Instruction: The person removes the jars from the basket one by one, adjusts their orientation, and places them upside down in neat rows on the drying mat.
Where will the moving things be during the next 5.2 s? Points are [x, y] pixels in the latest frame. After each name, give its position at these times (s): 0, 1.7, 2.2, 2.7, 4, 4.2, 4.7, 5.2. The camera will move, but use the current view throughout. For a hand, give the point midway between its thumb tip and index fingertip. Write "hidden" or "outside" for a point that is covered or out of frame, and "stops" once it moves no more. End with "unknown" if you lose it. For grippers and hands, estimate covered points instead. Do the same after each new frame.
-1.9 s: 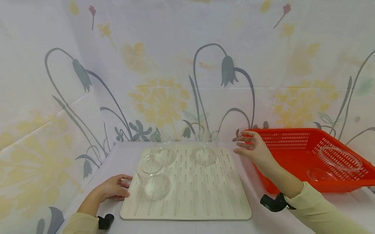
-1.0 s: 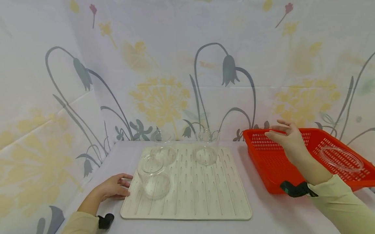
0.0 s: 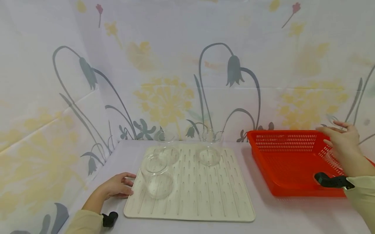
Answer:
clear plastic jar: [335, 161] [335, 161] [335, 161] [273, 148] [277, 145] [276, 143] stops
left hand: [136, 185] [137, 184] [136, 185] [136, 184] [136, 176] [135, 166] [140, 148] [156, 141]
right hand: [325, 123] [300, 142] [287, 148] [279, 145] [278, 134] [278, 133] [279, 129] [274, 128]

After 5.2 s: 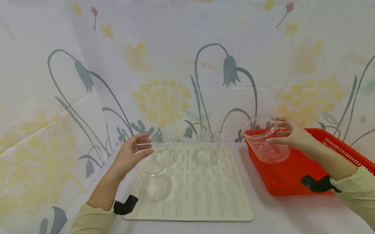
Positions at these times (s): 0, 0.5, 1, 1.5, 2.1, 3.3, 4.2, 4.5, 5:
clear plastic jar: [267, 139] [257, 140] [245, 142] [236, 144] [227, 146] [224, 151] [226, 144] stops
left hand: [153, 142] [170, 140] [185, 141] [197, 142] [208, 142] [210, 147] [208, 146] [212, 154] [209, 149]
right hand: [271, 127] [260, 130] [247, 133] [238, 136] [227, 140] [232, 145] [242, 138] [237, 140] [234, 139]

